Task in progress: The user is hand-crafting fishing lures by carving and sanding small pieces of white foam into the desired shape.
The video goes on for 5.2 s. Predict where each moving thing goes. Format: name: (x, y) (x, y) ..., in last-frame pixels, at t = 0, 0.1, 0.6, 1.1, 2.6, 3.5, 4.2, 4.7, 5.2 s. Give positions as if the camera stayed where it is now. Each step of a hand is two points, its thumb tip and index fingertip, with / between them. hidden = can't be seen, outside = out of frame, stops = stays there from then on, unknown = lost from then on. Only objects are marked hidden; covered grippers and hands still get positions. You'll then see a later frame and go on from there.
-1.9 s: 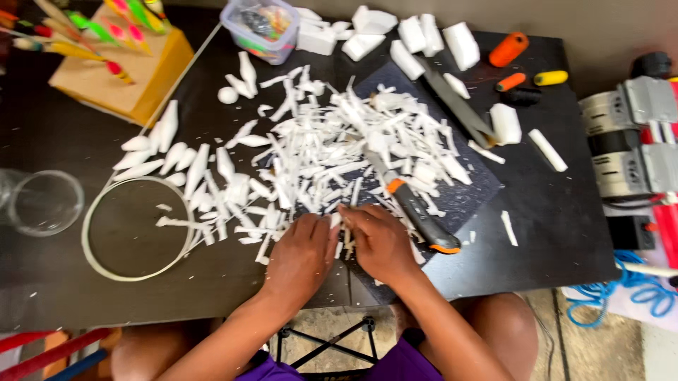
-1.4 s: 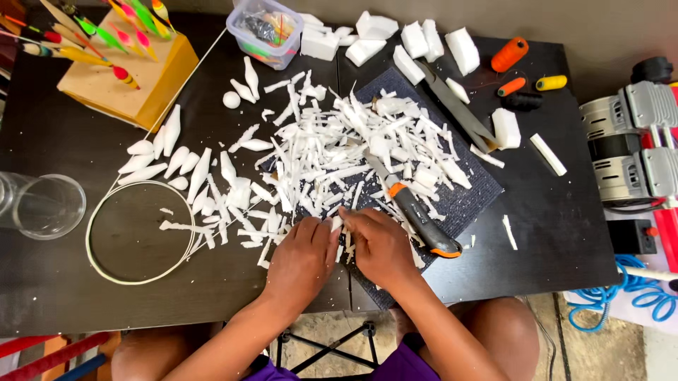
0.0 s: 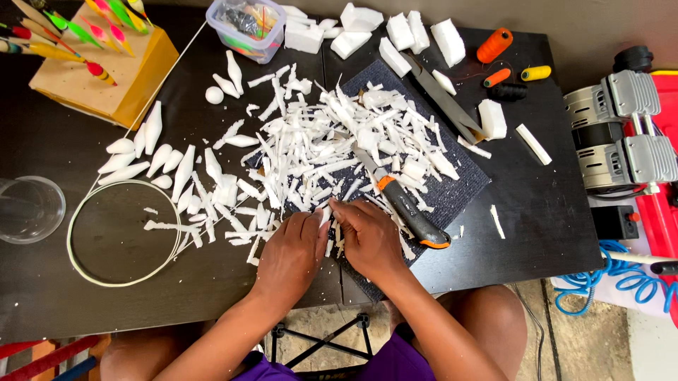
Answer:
small white carved foam lure body: (324, 216) (324, 218) (323, 216) (322, 221) (326, 223) (333, 231) (328, 220) stops
left hand: (328, 226)/(318, 216) (328, 228)/(318, 219) (328, 227)/(319, 218) (325, 228)/(317, 222) (327, 239)/(314, 223) (337, 243)/(334, 219) (329, 225)/(322, 215) (327, 230)/(325, 217) (326, 230)/(323, 219)
right hand: (342, 210)/(330, 200) (337, 218)/(323, 209) (341, 219)/(323, 208) (341, 219)/(324, 210) (359, 223)/(350, 201) (355, 226)/(346, 207) (355, 223)/(347, 202) (347, 227)/(338, 209) (344, 228)/(333, 215)

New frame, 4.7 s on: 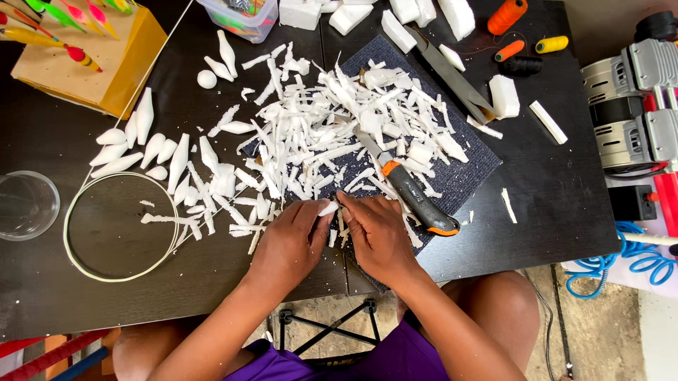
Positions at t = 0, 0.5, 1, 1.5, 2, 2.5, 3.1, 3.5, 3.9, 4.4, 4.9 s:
right hand: (348, 214)/(338, 196) (345, 216)/(334, 202) (351, 212)/(336, 201) (357, 214)/(337, 201) (362, 220)/(336, 207) (363, 220)/(340, 207) (361, 219)/(333, 204) (365, 217)/(337, 204) (366, 218)/(341, 201) (355, 211)/(343, 191) (350, 206)/(340, 197)

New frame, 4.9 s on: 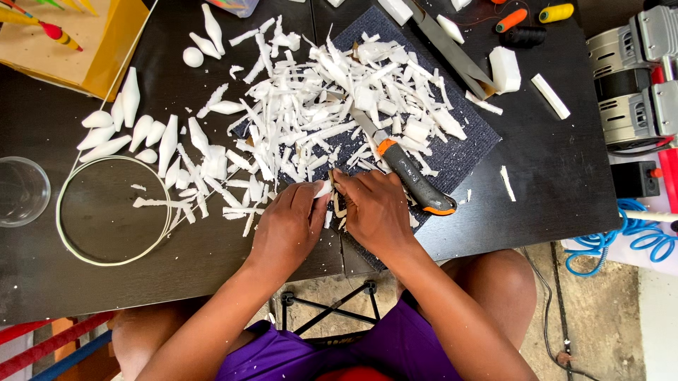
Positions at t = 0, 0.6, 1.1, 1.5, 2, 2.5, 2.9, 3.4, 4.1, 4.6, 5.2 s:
small gray sandpaper piece: (333, 179) (334, 181) (350, 170) stops
black and orange utility knife: (398, 161) (398, 161) (397, 160) (403, 163) (360, 233) (360, 234) (356, 229) (360, 237) (347, 220) (346, 218) (366, 230)
right hand: (344, 186)/(334, 178) (351, 188)/(335, 176) (388, 184)/(407, 146) (401, 188)/(402, 148) (370, 261)/(362, 216) (369, 264)/(362, 218) (364, 257)/(357, 212) (369, 266)/(362, 221) (353, 250)/(346, 205) (355, 244)/(346, 201) (377, 258)/(368, 215)

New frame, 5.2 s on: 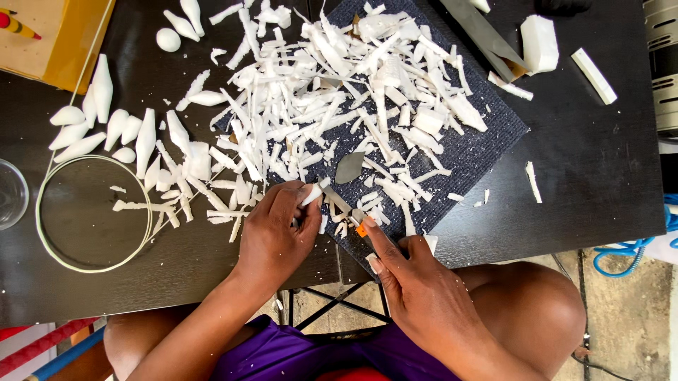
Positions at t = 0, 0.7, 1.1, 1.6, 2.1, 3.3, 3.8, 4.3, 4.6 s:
black and orange utility knife: (367, 237) (356, 220) (375, 224) (361, 241) (351, 233) (373, 233) (364, 243) (355, 237) (344, 222)
right hand: (378, 269)/(369, 219) (371, 253)/(356, 200) (385, 250)/(376, 202) (371, 272)/(364, 220) (360, 263)/(352, 213) (382, 265)/(376, 213) (372, 275)/(367, 223) (363, 270)/(358, 218) (352, 252)/(345, 203)

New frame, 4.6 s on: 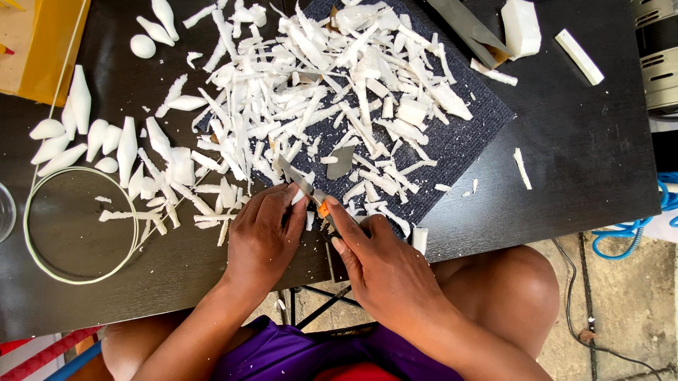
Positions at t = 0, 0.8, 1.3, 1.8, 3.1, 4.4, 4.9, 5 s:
black and orange utility knife: (331, 219) (361, 233) (342, 216) (369, 223) (339, 225) (357, 212) (357, 234) (356, 232)
right hand: (340, 249)/(330, 200) (375, 265)/(363, 215) (355, 246)/(344, 198) (379, 250)/(370, 202) (349, 255)/(339, 207) (367, 241)/(357, 194) (370, 261)/(358, 217) (367, 260)/(356, 215)

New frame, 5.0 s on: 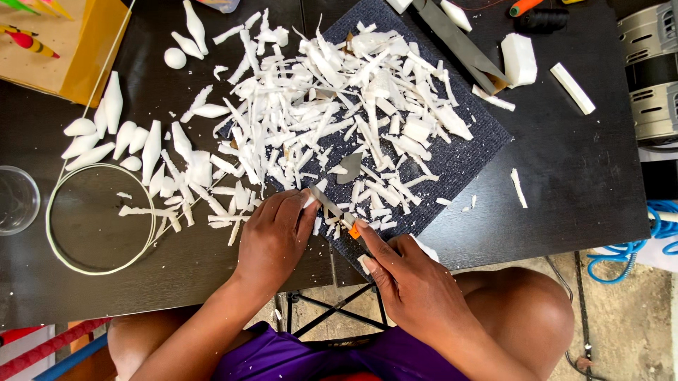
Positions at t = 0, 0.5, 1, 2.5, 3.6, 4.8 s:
black and orange utility knife: (361, 239) (347, 223) (376, 237) (363, 233) (363, 242) (374, 234)
right hand: (371, 266)/(362, 223) (360, 250)/(349, 207) (385, 264)/(377, 220) (374, 259)/(364, 215) (373, 270)/(363, 226) (384, 262)/(376, 216)

